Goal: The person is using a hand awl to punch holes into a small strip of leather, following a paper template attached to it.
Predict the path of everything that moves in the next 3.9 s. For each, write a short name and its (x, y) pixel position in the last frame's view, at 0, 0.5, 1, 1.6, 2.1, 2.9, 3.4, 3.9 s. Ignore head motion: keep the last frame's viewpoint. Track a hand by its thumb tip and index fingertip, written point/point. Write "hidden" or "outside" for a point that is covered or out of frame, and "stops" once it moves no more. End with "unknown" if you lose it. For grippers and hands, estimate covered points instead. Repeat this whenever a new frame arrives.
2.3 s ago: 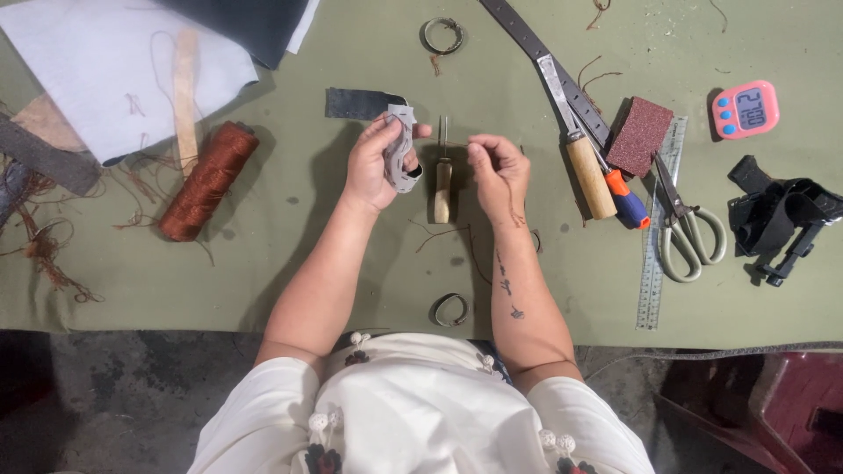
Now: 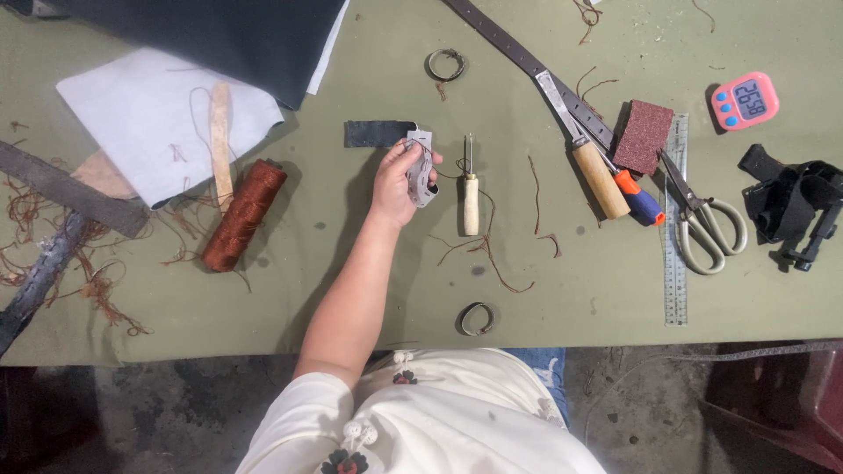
brown stitching thread: (450, 175) (451, 176) (444, 155) (450, 157) (452, 160) (450, 162) (451, 166) (451, 170)
left hand: (419, 146)/(420, 145) (424, 142)/(424, 143) (428, 145)/(430, 143) (441, 156)/(445, 163) (448, 167)/(453, 174) (440, 157)/(435, 141) (399, 183)/(386, 152) (308, 259)/(302, 234)

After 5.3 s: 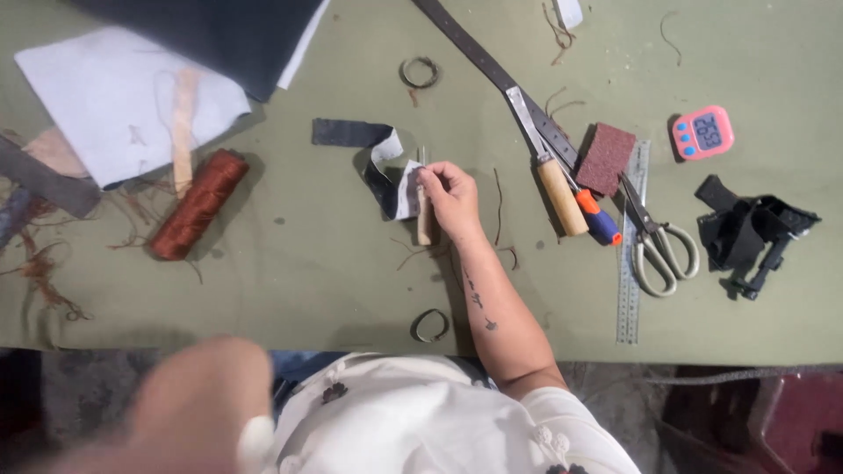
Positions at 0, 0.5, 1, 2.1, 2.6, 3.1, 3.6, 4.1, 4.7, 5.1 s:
brown stitching thread: hidden (434, 169) (435, 162) (422, 167) (427, 173) (427, 171) (417, 175) (424, 160) (418, 167) (420, 166)
left hand: (90, 372)/(81, 392) (427, 182)/(421, 156) (423, 170)/(425, 173) (418, 170)/(424, 171) (420, 177)/(416, 187) (419, 177)/(418, 192) (407, 161)/(418, 174) (423, 172)/(414, 189) (415, 166)/(409, 186) (415, 166)/(420, 164)
right hand: (425, 172)/(421, 176) (443, 167)/(441, 168) (449, 168)/(445, 170) (424, 178)/(427, 167) (430, 174)/(431, 167) (429, 174)/(430, 167) (424, 199)/(425, 209) (438, 182)/(429, 151) (425, 186)/(426, 185) (444, 182)/(431, 170)

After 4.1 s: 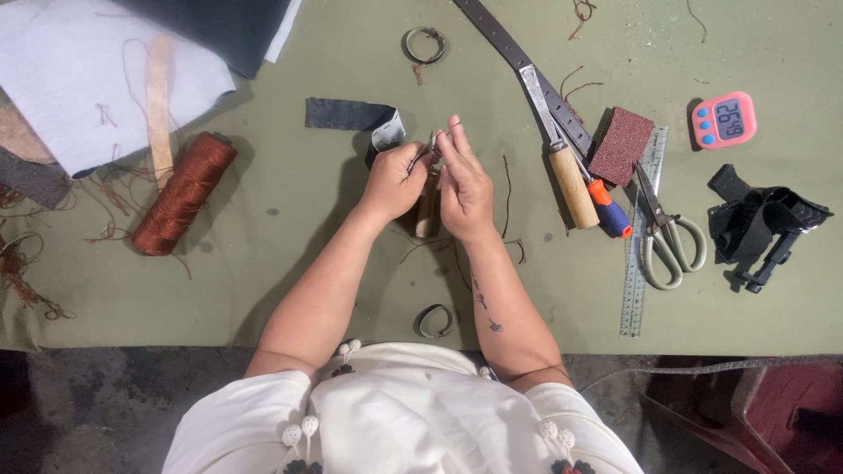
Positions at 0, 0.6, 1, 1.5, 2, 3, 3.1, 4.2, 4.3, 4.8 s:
brown stitching thread: (432, 142) (424, 149) (427, 148) (437, 149) (446, 156) (445, 156) (447, 155) (441, 147) stops
left hand: (430, 155)/(420, 173) (422, 148)/(415, 170) (422, 148)/(428, 146) (423, 153)/(432, 142) (426, 152)/(434, 149) (428, 157)/(440, 155) (431, 158)/(441, 157) (428, 153)/(427, 144) (428, 155)/(426, 148) (433, 155)/(437, 146)
right hand: (447, 166)/(440, 134) (432, 169)/(433, 168) (452, 165)/(438, 151) (444, 165)/(444, 143) (449, 162)/(444, 147) (447, 155)/(445, 148) (448, 155)/(447, 150) (444, 160)/(445, 159) (447, 160)/(447, 161) (448, 161)/(438, 151)

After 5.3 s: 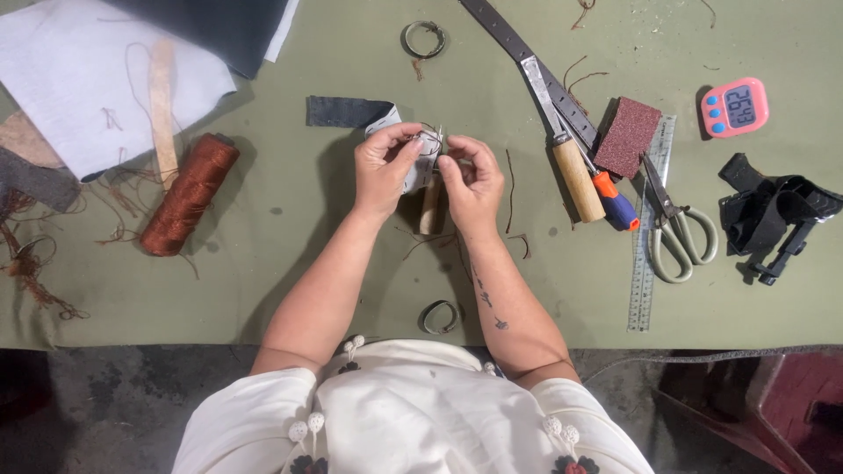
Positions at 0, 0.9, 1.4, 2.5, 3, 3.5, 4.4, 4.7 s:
grey and black leather strip: (389, 124) (401, 137) (403, 139) (404, 138) (401, 136) (406, 138) (407, 141) (388, 130)
brown stitching thread: (433, 136) (440, 136) (447, 139) (456, 138) (453, 136) (442, 138) (431, 144) (436, 152)
left hand: (426, 142)/(423, 128) (408, 130)/(406, 125) (415, 135)/(412, 131) (407, 130)/(405, 127) (405, 128)/(404, 125) (410, 133)/(413, 132) (414, 133)/(419, 138) (435, 147)/(434, 152)
right hand: (445, 156)/(450, 141) (482, 142)/(479, 144) (503, 143)/(499, 136) (526, 137)/(522, 139) (525, 134)/(520, 140) (484, 143)/(492, 130) (439, 154)/(439, 158) (440, 161)/(439, 139)

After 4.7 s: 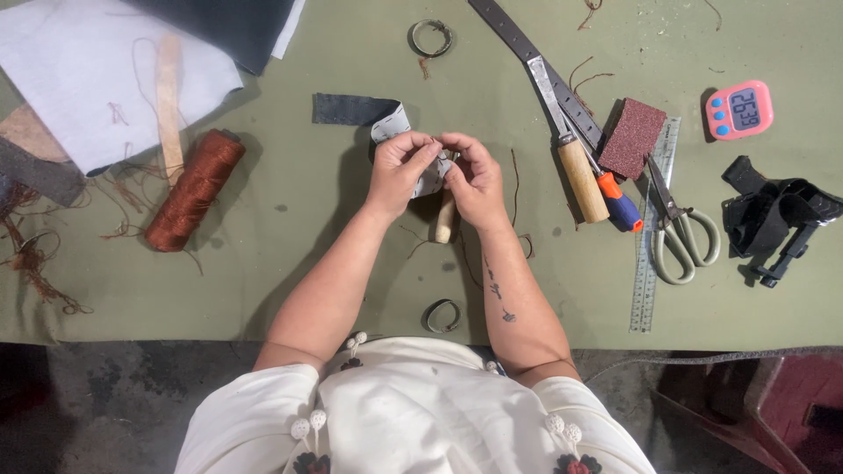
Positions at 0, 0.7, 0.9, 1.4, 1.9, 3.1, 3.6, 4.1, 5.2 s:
wooden-handled awl: (447, 205) (447, 205) (447, 205) (447, 205) (447, 205) (436, 210) (433, 218) stops
brown stitching thread: (443, 150) (443, 143) (430, 147) (423, 148) (421, 152) (427, 148) (429, 153) (454, 139) (467, 116)
left hand: (442, 145)/(440, 151) (431, 136)/(428, 134) (425, 132)/(424, 132) (414, 123)/(412, 131) (412, 129)/(409, 136) (422, 138)/(425, 126) (422, 133)/(422, 131) (438, 147)/(442, 146) (424, 139)/(423, 136)
right hand: (446, 159)/(445, 137) (454, 149)/(453, 159) (440, 157)/(443, 174) (431, 161)/(444, 183) (432, 163)/(450, 190) (426, 164)/(432, 174) (424, 185)/(411, 184) (456, 158)/(438, 132) (489, 150)/(498, 129)

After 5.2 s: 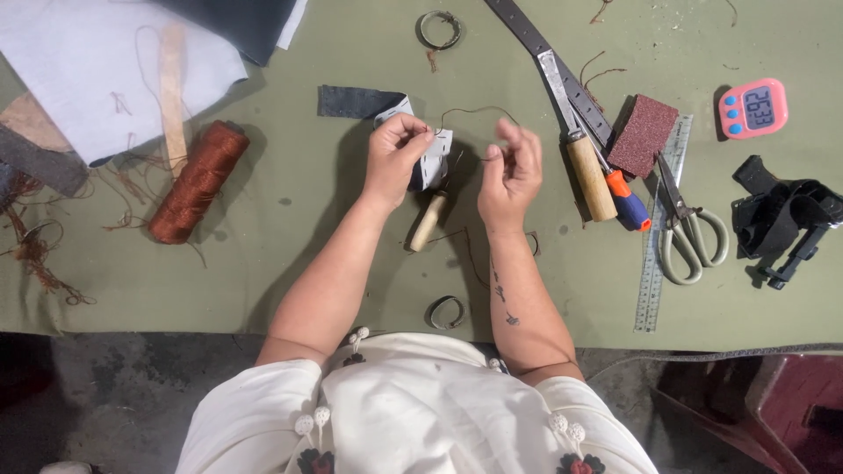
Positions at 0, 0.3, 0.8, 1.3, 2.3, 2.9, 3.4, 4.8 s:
brown stitching thread: (474, 111) (456, 139) (456, 144) (452, 144) (456, 143) (462, 143) (435, 141) (439, 148)
left hand: (430, 134)/(429, 131) (434, 144)/(433, 141) (435, 147)/(435, 142) (443, 150)/(444, 142) (449, 156)/(450, 153) (441, 156)/(443, 152) (418, 126)/(420, 126) (436, 131)/(438, 132)
right hand: (496, 146)/(506, 125) (518, 154)/(526, 144) (441, 166)/(446, 148) (466, 146)/(463, 152) (445, 176)/(465, 119) (445, 157)/(448, 156) (446, 155)/(448, 163) (441, 156)/(438, 164)

